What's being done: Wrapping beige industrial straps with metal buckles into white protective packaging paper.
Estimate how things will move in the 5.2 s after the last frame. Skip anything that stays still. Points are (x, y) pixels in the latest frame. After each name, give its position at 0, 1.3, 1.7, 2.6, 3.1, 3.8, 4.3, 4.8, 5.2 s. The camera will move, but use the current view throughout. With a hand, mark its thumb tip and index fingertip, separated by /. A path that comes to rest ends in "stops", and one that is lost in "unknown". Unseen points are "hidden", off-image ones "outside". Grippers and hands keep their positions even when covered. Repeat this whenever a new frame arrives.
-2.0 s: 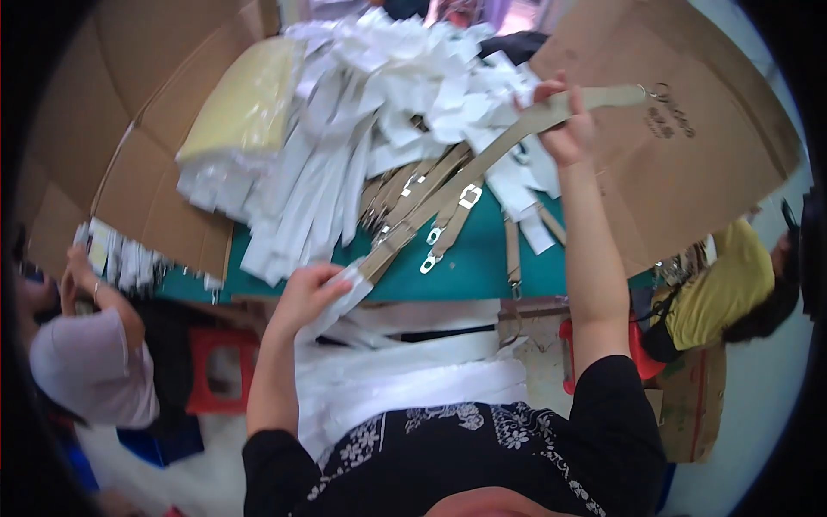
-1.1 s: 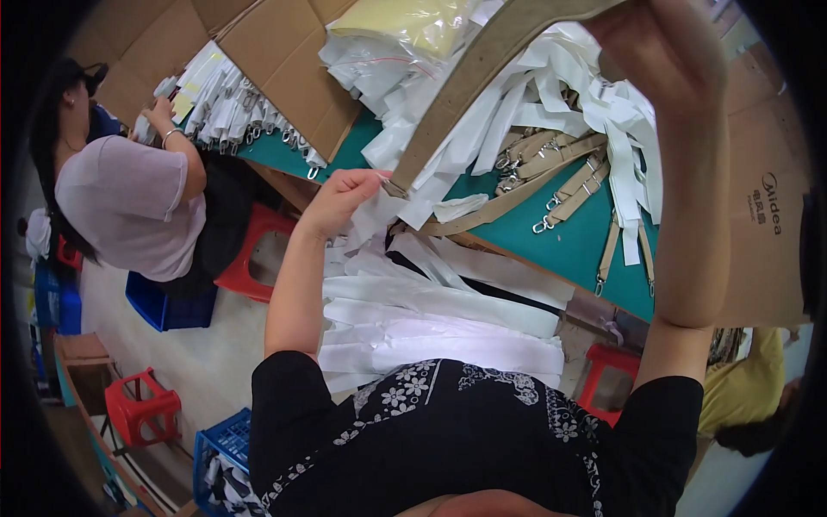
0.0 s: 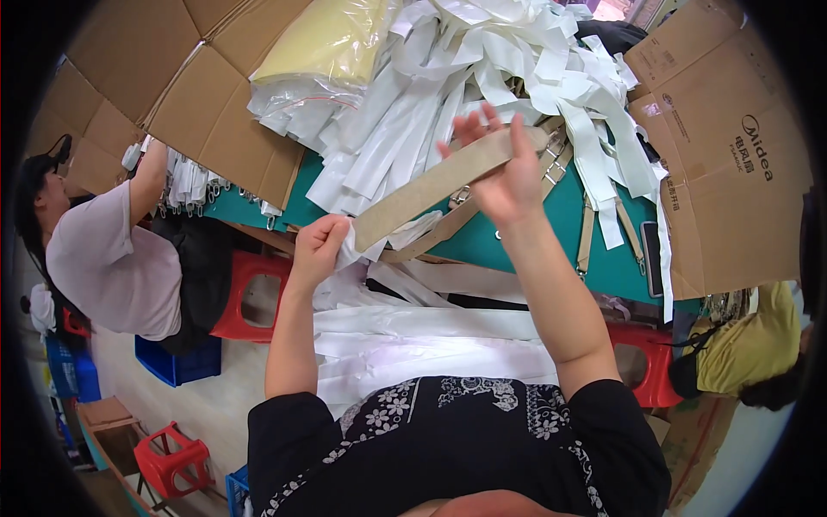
beige strap with metal buckles: (446, 178) (400, 187) hidden hidden hidden hidden hidden hidden hidden
white paper sleeve: (346, 252) (367, 247) (527, 289) (497, 344) stops
beige strap with metal buckles: (446, 229) (446, 229) (446, 229) (446, 229) (446, 229) (512, 183) (553, 203) (590, 160) (634, 209)
white paper sleeve: hidden hidden hidden (485, 285) (528, 297) (485, 339) (445, 300) (474, 315) (473, 318)
left hand: (345, 223)/(354, 224) (364, 215)/(361, 195) (354, 311)/(346, 297) (399, 204)/(394, 200) (515, 303)/(534, 282) (478, 337)/(477, 334) (455, 329)/(465, 320) (459, 317)/(465, 315) (471, 304)/(477, 305)
right hand: (516, 118)/(482, 107) (380, 196)/(363, 193) (698, 247)/(685, 235) (560, 320)/(561, 317) (552, 312)/(555, 308) (426, 233)/(424, 212) (572, 179)/(584, 175) (618, 113)/(628, 109) (531, 245)/(554, 267)

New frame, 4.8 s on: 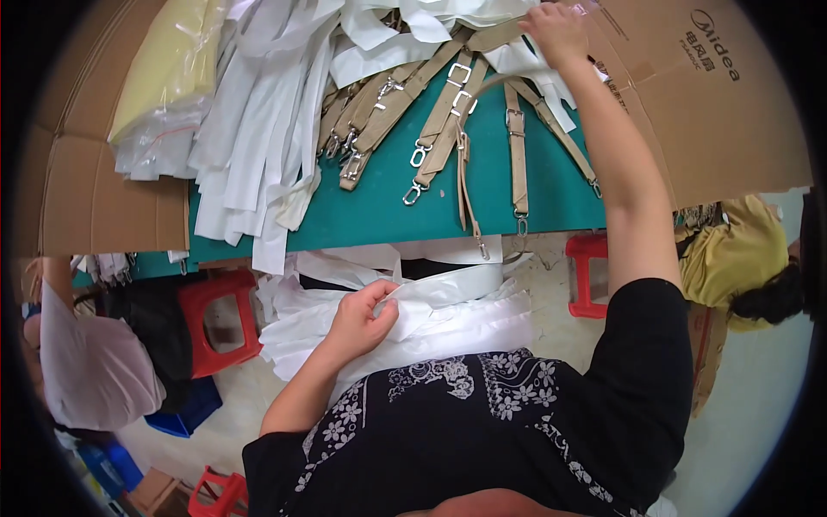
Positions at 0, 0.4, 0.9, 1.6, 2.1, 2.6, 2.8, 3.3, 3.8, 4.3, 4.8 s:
beige strap with metal buckles: (498, 80) (570, 134) (541, 166) (546, 175) (546, 178) (542, 179) (538, 173) (535, 173) (503, 168) (506, 157) (538, 179)
white paper sleeve: (411, 291) (408, 297) (417, 283) (417, 270) (418, 280) (405, 289) (399, 283) (409, 289) (423, 293) (417, 262) (420, 253)
left hand: (389, 305)/(397, 299) (396, 290)/(404, 288) (406, 273)/(411, 269) (316, 225)/(308, 224) (417, 275)/(409, 288) (411, 296)/(404, 293) (400, 289)/(397, 282) (411, 293)/(411, 284) (422, 300)/(424, 278) (418, 254)/(424, 245) (429, 239)/(436, 231)
right hand: (524, 17)/(536, 9) (449, 199)/(486, 214) (440, 273)/(436, 261) (448, 244)/(442, 241) (455, 241)/(449, 245) (443, 237)/(472, 244) (454, 228)/(458, 227) (488, 220)/(490, 182) (454, 235)/(458, 195) (487, 173)/(461, 163) (499, 239)/(477, 232)

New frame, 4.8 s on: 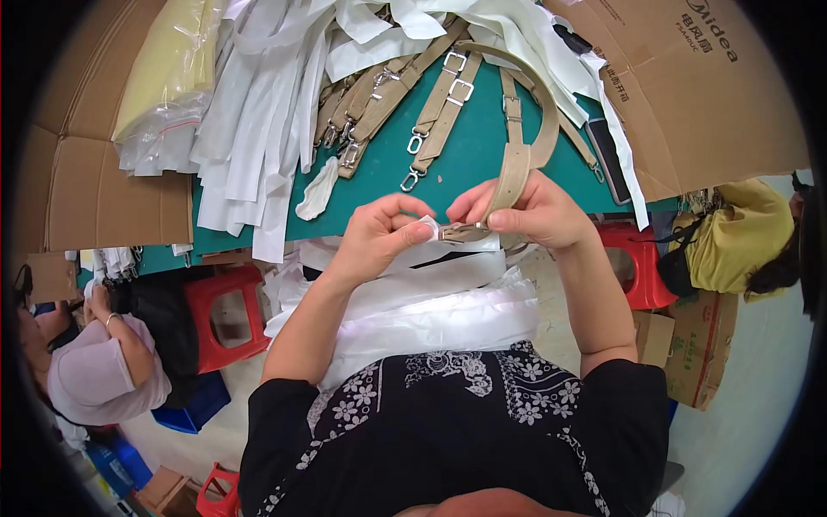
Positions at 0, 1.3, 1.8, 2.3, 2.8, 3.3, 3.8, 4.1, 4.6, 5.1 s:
beige strap with metal buckles: (530, 155) (550, 80) (518, 180) (367, 174) (318, 254) (341, 221) (357, 247) (347, 229) (350, 213) (360, 217)
white paper sleeve: (420, 239) (394, 200) (386, 252) (343, 261) (283, 287) (309, 277) (319, 267) (317, 269) (307, 263) (309, 262)
left hand: (426, 223)/(435, 215) (216, 337)/(207, 324) (384, 253)/(390, 233) (330, 266)/(326, 234) (249, 277)/(260, 271) (278, 267)/(289, 264) (290, 268)/(298, 262) (289, 264)/(301, 253) (301, 276)/(290, 275) (317, 279)/(313, 287)
right hand: (494, 219)/(472, 213) (613, 137)/(603, 125) (464, 179)/(451, 148) (339, 140)/(305, 156) (269, 268)/(258, 260) (327, 216)/(305, 204) (305, 269)/(287, 244) (317, 246)/(300, 216) (312, 239)/(300, 219) (310, 266)/(300, 238)

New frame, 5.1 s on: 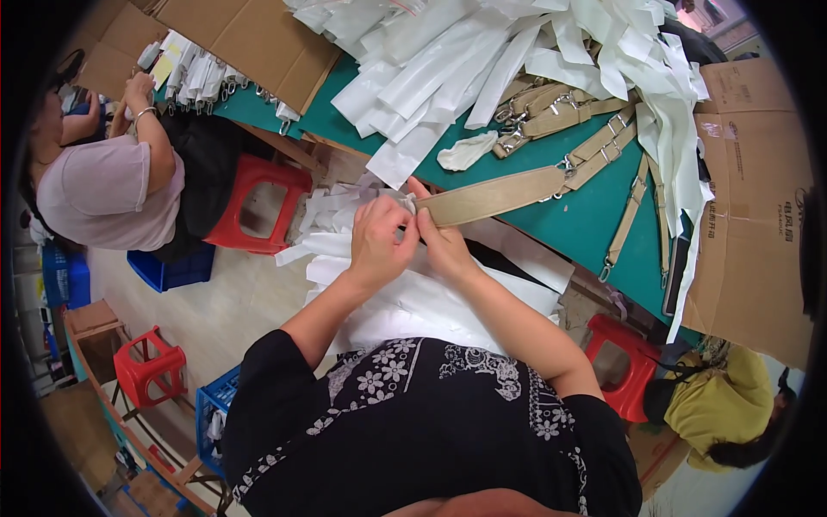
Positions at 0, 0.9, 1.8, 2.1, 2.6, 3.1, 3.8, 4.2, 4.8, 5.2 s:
beige strap with metal buckles: (491, 196) (432, 230) hidden hidden hidden hidden hidden hidden hidden hidden
white paper sleeve: (394, 203) (387, 206) (524, 365) (474, 317) stops
beige strap with metal buckles: hidden hidden hidden hidden hidden hidden (610, 166) (640, 214) (611, 207) (608, 206)
white paper sleeve: hidden hidden (552, 278) (552, 278) (534, 272) (515, 249) (497, 240) (512, 266) stops
left hand: (416, 224)/(407, 228) (405, 230)/(399, 233) (443, 356)/(471, 327) (511, 294)/(513, 289) (506, 214)/(515, 191) (514, 255)/(530, 221) (500, 250)/(497, 242) (517, 279)/(511, 266) (515, 277)/(521, 257) (520, 274)/(528, 252)
right hand: (423, 209)/(420, 178) (413, 214)/(412, 199) (625, 388)/(623, 383) (581, 329)/(581, 327) (569, 290)/(573, 287) (541, 249)/(543, 243) (588, 184)/(580, 173) (600, 230)/(604, 208) (573, 228)/(568, 209) (564, 238)/(558, 219)

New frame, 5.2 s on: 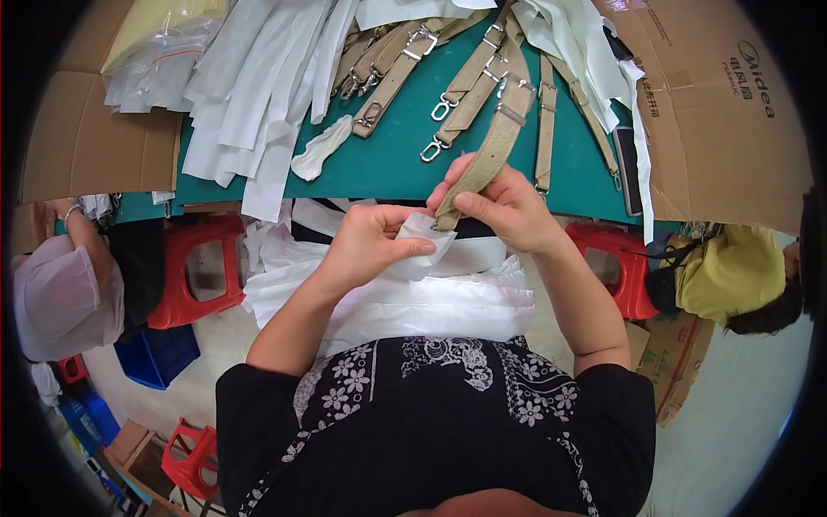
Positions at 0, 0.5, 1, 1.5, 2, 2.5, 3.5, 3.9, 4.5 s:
beige strap with metal buckles: (501, 136) (503, 124) (488, 96) (502, 107) (476, 101) (480, 108) (477, 111) (561, 39) (449, 124)
white paper sleeve: (423, 246) (424, 224) (397, 223) (419, 196) (405, 205) (407, 206) (420, 195) (452, 150) (359, 215)
left hand: (433, 249)/(435, 220) (421, 219)/(422, 190) (403, 190)/(398, 191) (425, 175)/(423, 167) (401, 173)/(408, 177) (407, 165)/(410, 167) (431, 168)/(427, 158) (287, 274)/(286, 252) (364, 211)/(356, 168)
right hand: (459, 196)/(445, 175) (445, 204)/(443, 185) (442, 177)/(429, 162) (455, 152)/(445, 133) (459, 134)/(451, 139) (464, 163)/(450, 153) (448, 171)/(435, 153) (681, 100)/(662, 72) (391, 188)/(388, 167)

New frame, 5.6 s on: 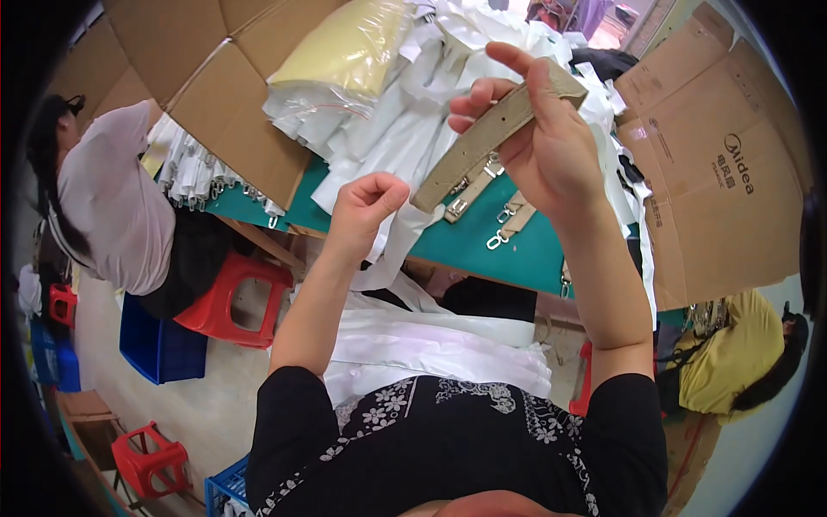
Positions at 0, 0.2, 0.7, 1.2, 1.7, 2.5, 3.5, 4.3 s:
beige strap with metal buckles: (498, 127) (495, 99) (538, 134) (603, 57) (494, 118) (519, 175) (457, 230) hidden
white paper sleeve: (398, 239) (392, 211) (437, 220) (444, 159) (347, 174) (423, 243) (425, 249) (505, 372)
left hand: (401, 189)/(403, 194) (391, 159)/(394, 165) (431, 173)/(425, 184) (424, 80)/(416, 106) (350, 140)/(344, 148) (426, 213)/(424, 219) (422, 231)/(421, 228) (353, 360)/(357, 337)
right hand: (549, 62)/(485, 52) (460, 91)/(411, 89) (618, 75)/(591, 57) outside (583, 100)/(545, 87) (481, 200)/(480, 203) (445, 237)/(438, 231) (640, 369)/(634, 364)

